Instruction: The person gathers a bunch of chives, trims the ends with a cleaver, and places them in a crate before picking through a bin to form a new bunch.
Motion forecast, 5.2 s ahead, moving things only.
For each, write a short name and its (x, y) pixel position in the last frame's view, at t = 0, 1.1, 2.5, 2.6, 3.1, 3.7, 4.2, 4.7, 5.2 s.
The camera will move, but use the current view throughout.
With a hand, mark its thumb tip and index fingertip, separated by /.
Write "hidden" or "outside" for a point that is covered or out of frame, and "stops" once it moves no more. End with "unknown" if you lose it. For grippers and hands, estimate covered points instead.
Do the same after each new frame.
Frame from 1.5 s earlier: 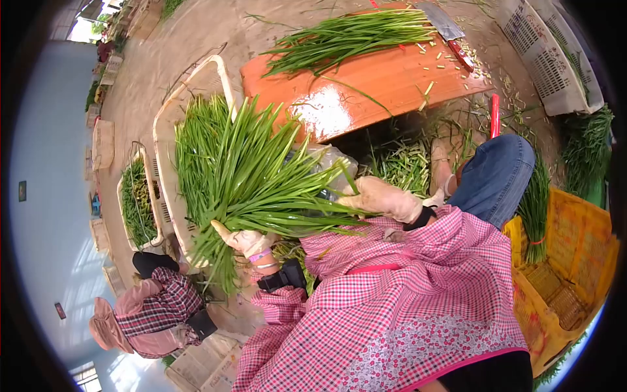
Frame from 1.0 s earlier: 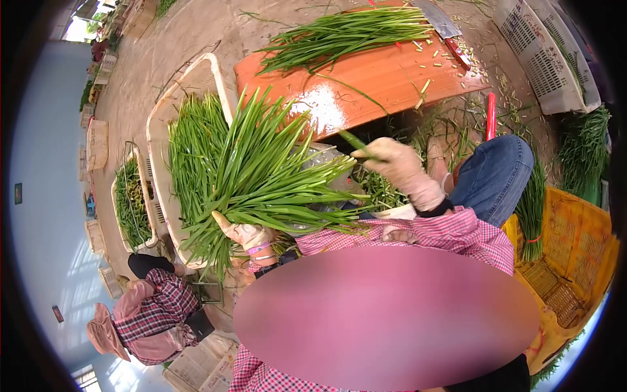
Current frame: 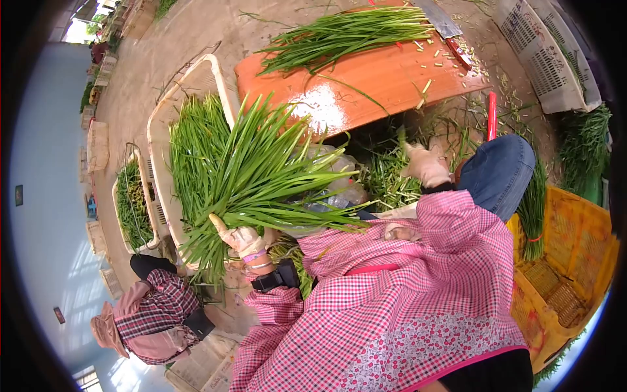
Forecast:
large bunch of green chives: (260, 181) (259, 181) (257, 184) (258, 183) (263, 182) (258, 183) (260, 182) (277, 200) (279, 199)
left hand: (210, 218)/(222, 197) (209, 219)/(218, 196) (208, 221)/(223, 194) (208, 219)/(217, 189) (210, 224)/(223, 195) (208, 220)/(212, 195) (206, 227)/(206, 200) (221, 221)/(225, 200) (226, 221)/(234, 207)
right hand: (404, 166)/(406, 146) (342, 160)/(353, 157) (337, 173)/(343, 171) (324, 192)/(319, 189) (367, 144)/(357, 142) (438, 126)/(430, 127) (302, 143)/(305, 147) (400, 163)/(397, 168) (343, 178)/(337, 159)

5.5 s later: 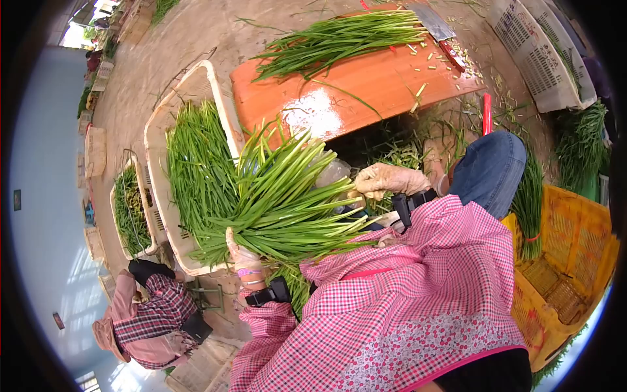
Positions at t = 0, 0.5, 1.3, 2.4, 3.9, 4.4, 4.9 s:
large bunch of green chives: (279, 206) (284, 203) (282, 200) (278, 206) (231, 280) (246, 302) (242, 290)
left hand: (232, 232)/(239, 220) (232, 236)/(242, 222) (227, 233)/(241, 216) (222, 230)/(221, 212) (242, 308)/(246, 306) (248, 327)/(259, 332) (229, 322)/(235, 329)
right hand: (360, 186)/(357, 195) (340, 151)/(340, 150) (312, 165)/(312, 157) (335, 189)/(338, 184) (299, 206)/(274, 209) (316, 227)/(275, 220) (405, 159)/(406, 155)

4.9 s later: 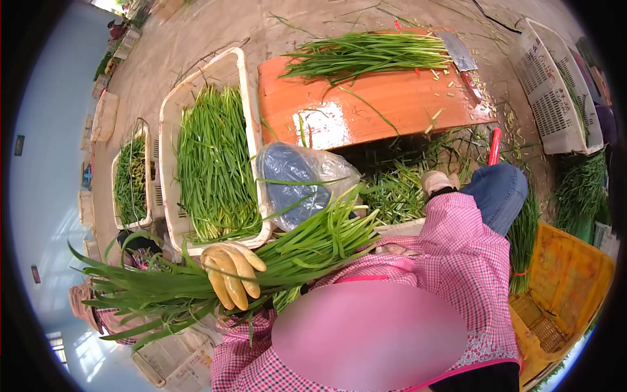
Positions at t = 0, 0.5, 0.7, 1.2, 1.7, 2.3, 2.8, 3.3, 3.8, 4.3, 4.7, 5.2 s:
large bunch of green chives: (245, 269) (245, 248) (246, 242) (245, 245) (240, 251) (255, 259) (253, 263) (255, 202) (231, 201) (268, 180) (265, 195) (260, 182)
left hand: (225, 300)/(230, 308) (182, 253)/(188, 265) (193, 253)/(197, 263) (205, 268)/(203, 269) (209, 259)/(212, 270) (230, 296)/(227, 301) (214, 301)/(231, 309) (199, 205)/(197, 194) (200, 200)/(201, 173) (211, 170)/(211, 162) (210, 217)/(210, 205) (230, 219)/(219, 210)
right hand: (412, 177)/(413, 173) (386, 172)/(388, 170) (379, 162)/(384, 155) (371, 141)/(354, 142) (283, 245)/(265, 214) (368, 208)/(357, 198) (334, 186)/(314, 185) (366, 161)/(359, 150) (267, 221)/(251, 165) (340, 156)/(330, 147) (357, 184)/(356, 179) (350, 200)/(340, 179)

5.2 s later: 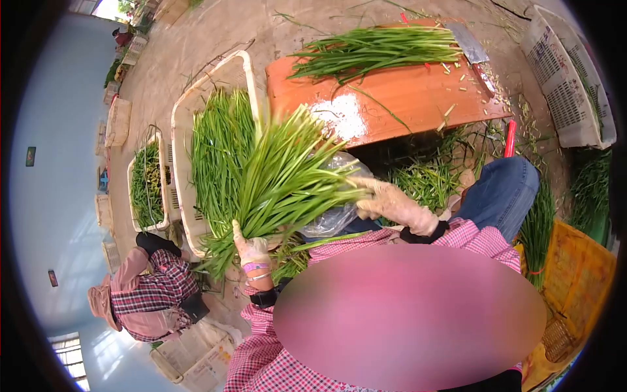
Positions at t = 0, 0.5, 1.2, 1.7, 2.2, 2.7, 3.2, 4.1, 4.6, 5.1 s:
large bunch of green chives: (272, 186) (284, 183) (284, 173) (286, 171) (282, 172) (282, 171) (284, 172) (280, 170) (280, 169) (282, 175)
left hand: (244, 224)/(233, 215) (263, 227)/(246, 213) (249, 217)/(256, 206) (250, 207)/(258, 192) (280, 213)/(277, 200) (258, 215)/(257, 197) (241, 210)/(247, 199) (253, 203)/(236, 196) (256, 203)/(230, 195) (247, 202)/(232, 194)
right hand: (360, 206)/(351, 183) (383, 175)/(379, 157) (368, 224)/(371, 222) (350, 214)/(354, 204) (404, 205)/(407, 207) (341, 194)/(335, 183) (371, 155)/(378, 152) (375, 163)/(380, 164) (348, 141)/(349, 129) (377, 169)/(379, 168)

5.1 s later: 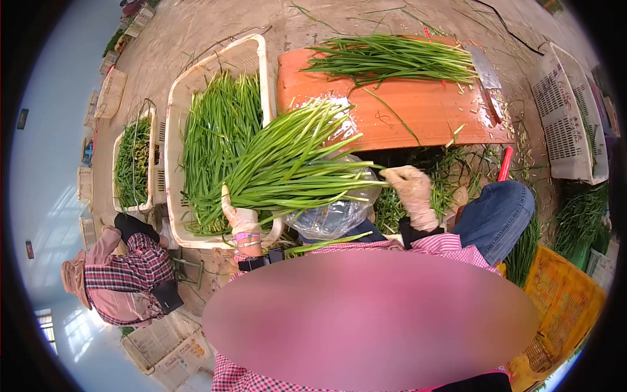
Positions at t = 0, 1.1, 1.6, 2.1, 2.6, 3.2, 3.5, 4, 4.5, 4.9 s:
large bunch of green chives: (284, 169) (264, 173) (264, 173) (286, 168) (282, 167) (287, 164) (281, 164) (279, 165) (277, 164) (267, 173)
left hand: (243, 192)/(228, 182) (218, 197)/(224, 180) (214, 195)/(228, 176) (217, 193)/(231, 176) (219, 189)/(229, 175) (224, 188)/(239, 177) (225, 187)/(240, 176) (225, 194)/(233, 181) (224, 191)/(233, 177) (220, 187)/(224, 173)
right hand: (387, 175)/(389, 174) (289, 190)/(295, 183) (285, 191)/(281, 198) (440, 176)/(433, 176) (350, 127)/(346, 125) (337, 133)/(343, 140) (328, 126)/(331, 136) (328, 131)/(330, 138) (304, 190)/(309, 196) (305, 122)/(296, 132)

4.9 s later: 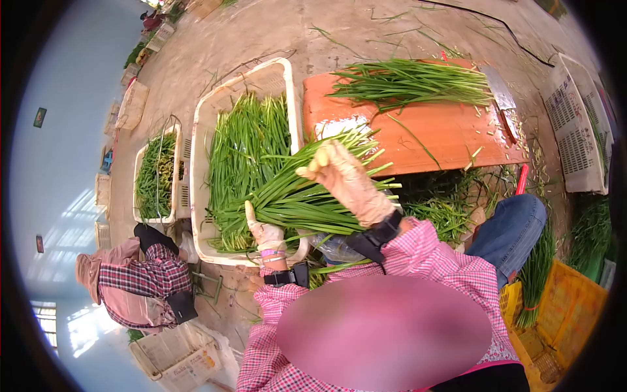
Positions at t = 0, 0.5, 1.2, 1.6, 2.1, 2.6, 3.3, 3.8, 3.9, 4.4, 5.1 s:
large bunch of green chives: (294, 194) (312, 187) (306, 197) (307, 210) (308, 208) (307, 206) (308, 207) (301, 215) (300, 217) (301, 211) (302, 210)
left hand: (248, 206)/(252, 192) (247, 202)/(255, 186) (246, 213)/(251, 195) (243, 239)/(249, 220) (250, 235)/(249, 219) (253, 230)/(253, 217) (242, 228)/(250, 212) (234, 246)/(238, 222) (234, 252)/(237, 229) (234, 243)/(238, 223) (233, 240)/(238, 220)
right hand: (336, 148)/(328, 157) (460, 203)/(464, 200) (351, 168)/(354, 163) (373, 183)/(372, 188) (420, 190)/(419, 188) (367, 202)/(362, 201) (388, 202)/(394, 195) (365, 201)/(371, 197) (368, 196)/(375, 192) (429, 188)/(416, 189) (361, 202)/(364, 196)

